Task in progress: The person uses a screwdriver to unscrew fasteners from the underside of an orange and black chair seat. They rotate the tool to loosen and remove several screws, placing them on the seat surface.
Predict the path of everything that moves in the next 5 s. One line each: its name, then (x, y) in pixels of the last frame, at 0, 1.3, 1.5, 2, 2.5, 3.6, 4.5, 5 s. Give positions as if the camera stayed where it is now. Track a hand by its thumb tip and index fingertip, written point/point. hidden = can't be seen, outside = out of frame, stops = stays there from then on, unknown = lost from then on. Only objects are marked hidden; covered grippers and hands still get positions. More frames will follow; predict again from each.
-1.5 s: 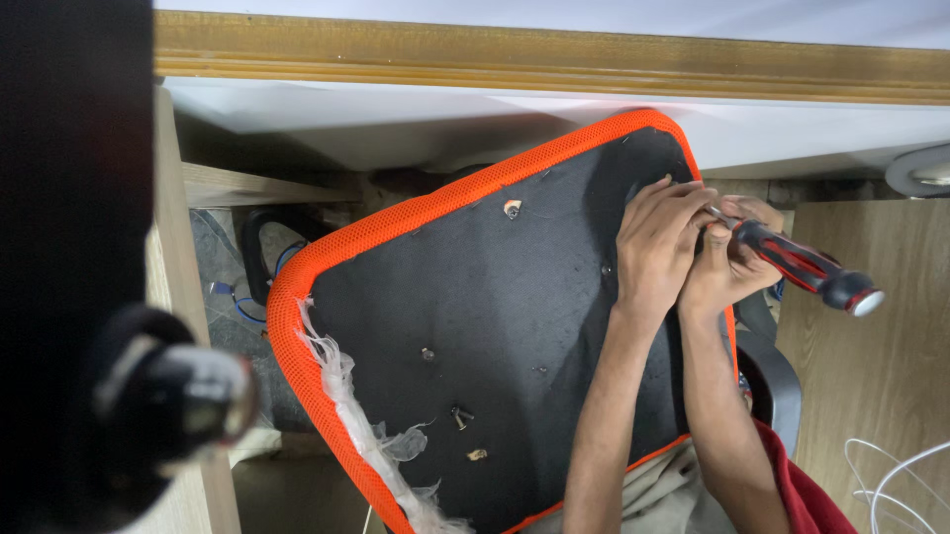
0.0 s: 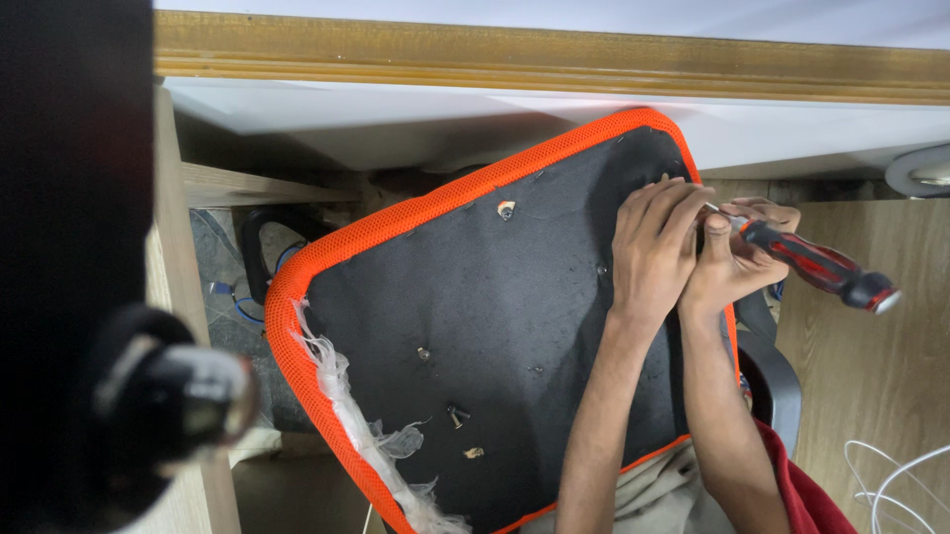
red and black screwdriver: (806, 258) (771, 266) (792, 259) (798, 252) (770, 258) (777, 259) (773, 255) (784, 247)
right hand: (704, 215)/(729, 211) (687, 218)/(715, 214) (700, 216)/(716, 207) (701, 212)/(723, 211) (695, 212)/(714, 207) stops

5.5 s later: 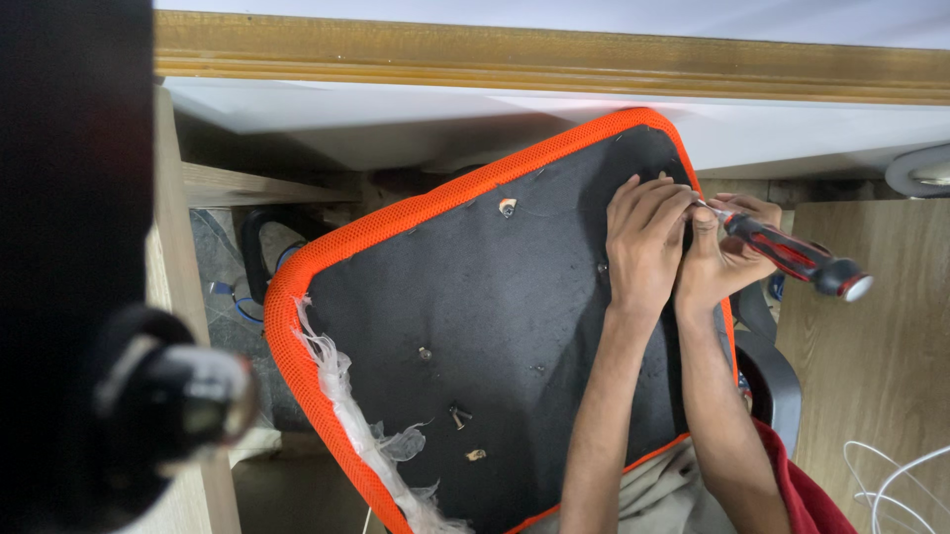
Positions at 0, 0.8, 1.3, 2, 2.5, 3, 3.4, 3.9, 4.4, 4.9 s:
red and black screwdriver: (784, 252) (787, 247) (790, 247) (793, 238) (793, 232) (781, 238) (787, 236) (780, 243) (814, 264) (787, 297)
orange and black chair seat: (505, 328) (505, 328) (505, 328) (505, 328) (505, 328) (505, 328) (505, 328) (505, 328) (515, 319) (534, 317)
left hand: (684, 208)/(690, 191) (689, 211)/(703, 192) (680, 213)/(702, 190) (681, 206)/(698, 185) (688, 209)/(701, 181) (680, 209)/(698, 183) (687, 210)/(699, 182) (683, 211)/(698, 185) (709, 223)/(721, 192) (732, 246)/(742, 207)
right hand: (696, 208)/(721, 211) (706, 210)/(738, 195) (726, 223)/(748, 199) (724, 227)/(740, 191) (720, 220)/(743, 194) (722, 227)/(735, 191) (715, 213)/(734, 194) (711, 222)/(735, 195) (743, 237)/(774, 211) (743, 260)/(780, 249)

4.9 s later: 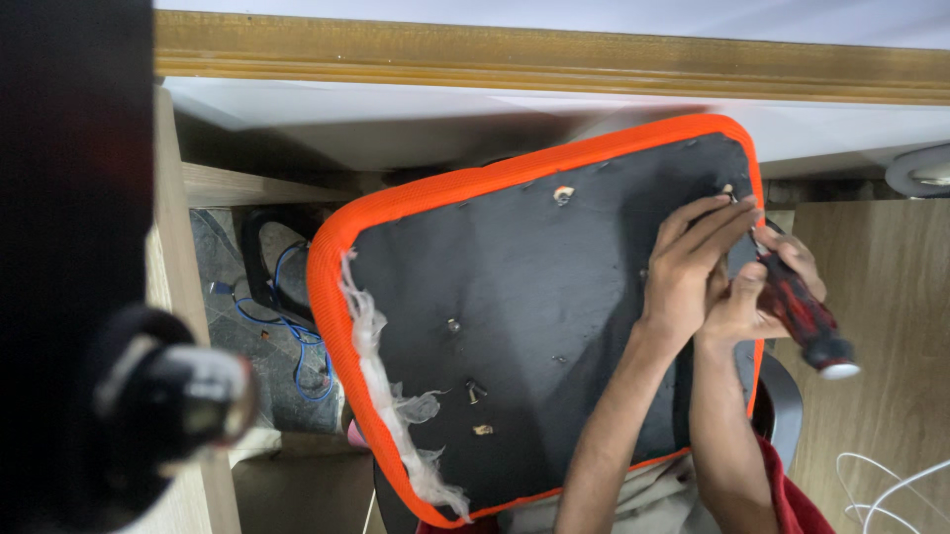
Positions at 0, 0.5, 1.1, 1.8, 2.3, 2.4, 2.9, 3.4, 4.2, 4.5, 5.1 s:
red and black screwdriver: (796, 304) (863, 306) (859, 341) (876, 355) (851, 388) (849, 386) (853, 383) (854, 383) (867, 380) (889, 343) (859, 300)
orange and black chair seat: (537, 317) (584, 314) (621, 308) (639, 303) (655, 300) (656, 299) (656, 299) (656, 299) (656, 299) (655, 310) (652, 314)
left hand: (741, 251)/(752, 212) (742, 276)/(762, 248) (705, 293)/(731, 271) (720, 304)/(741, 292) (661, 346)/(661, 331) (610, 348)/(615, 337) (587, 350)/(598, 333) (619, 322)/(627, 312) (699, 332)/(706, 314) (729, 290)/(742, 274) (703, 247)/(716, 220)
right hand: (752, 266)/(790, 256) (815, 287)/(826, 263) (829, 312)/(850, 301) (877, 322)/(879, 324) (819, 347)/(842, 343) (823, 345)/(840, 342) (827, 342)/(840, 339) (830, 341)/(836, 339) (862, 350)/(874, 344) (877, 319)/(896, 310) (817, 286)/(861, 261)

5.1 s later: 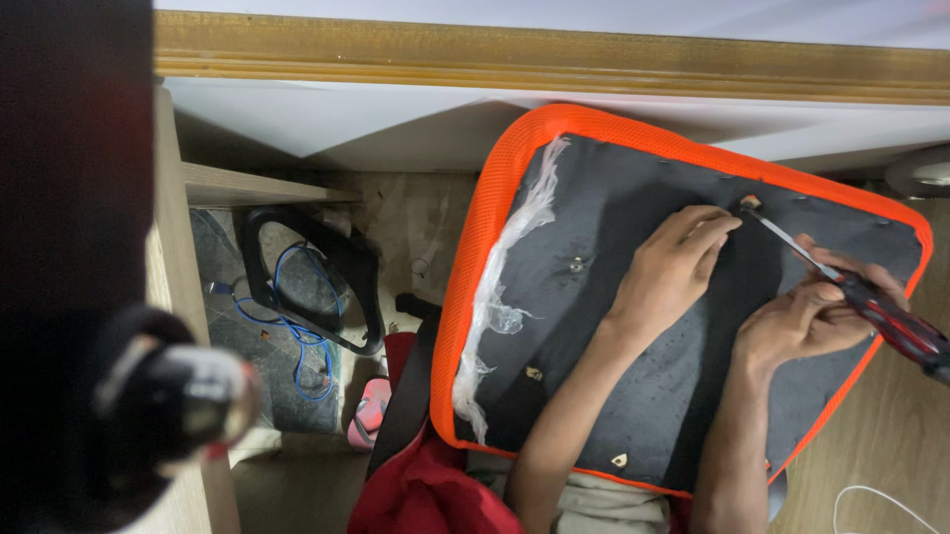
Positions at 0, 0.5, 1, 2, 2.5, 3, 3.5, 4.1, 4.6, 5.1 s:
red and black screwdriver: (871, 303) (851, 275) (821, 253) (790, 263) (786, 269) (789, 268) (789, 269) (811, 269) (786, 257) (773, 254)
small metal screw: (747, 208) hidden hidden hidden (705, 194) (703, 194) hidden hidden hidden hidden
left hand: (718, 244)/(733, 217) (694, 245)/(736, 201) (701, 218)/(731, 197) (716, 209)/(717, 191) (635, 322)/(650, 295) (568, 296)/(566, 263) (697, 219)/(720, 188) (703, 212)/(718, 192) (701, 215)/(731, 186) (701, 208)/(723, 187)
right hand: (830, 287)/(874, 266) (764, 251)/(819, 229) (743, 251)/(776, 205) (718, 220)/(745, 212) (726, 216)/(738, 214) (730, 211)/(728, 214) (720, 215)/(724, 213) (721, 211)/(748, 210) (712, 214)/(721, 213) (708, 214)/(733, 206)

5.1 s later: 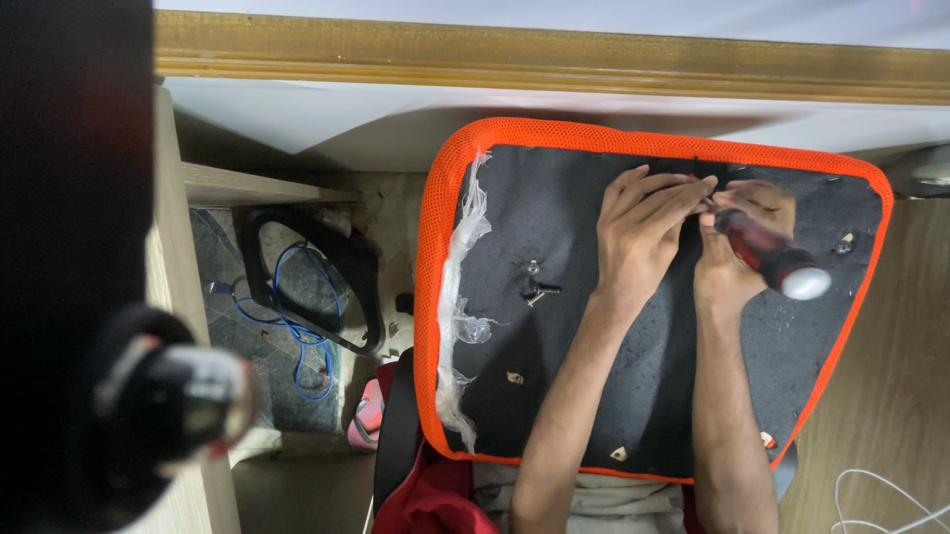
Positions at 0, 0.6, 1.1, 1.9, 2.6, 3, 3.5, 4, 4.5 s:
red and black screwdriver: (760, 246) (777, 248) (786, 258) (768, 253) (786, 258) (769, 258) (785, 261) (807, 265) (798, 261)
left hand: (687, 202)/(708, 180) (691, 207)/(713, 192) (704, 206)/(704, 190) (689, 204)/(710, 177) (698, 211)/(720, 192) (696, 209)/(702, 193) (699, 211)/(716, 192) (706, 208)/(707, 194) (696, 206)/(709, 194)
right hand: (695, 207)/(719, 200) (708, 207)/(713, 196) (703, 208)/(736, 198) (705, 211)/(737, 203) (711, 213)/(722, 199) (707, 211)/(731, 208) (715, 207)/(731, 199) (708, 209)/(738, 208) (714, 214)/(725, 206)

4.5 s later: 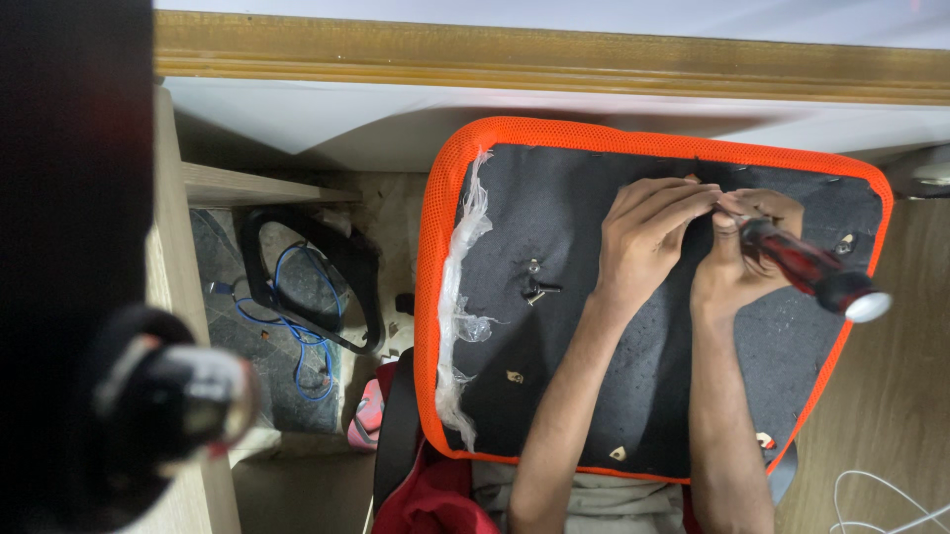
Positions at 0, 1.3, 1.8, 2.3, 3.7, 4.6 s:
red and black screwdriver: (799, 261) (786, 258) (775, 257) (801, 268) (781, 266) (777, 263)

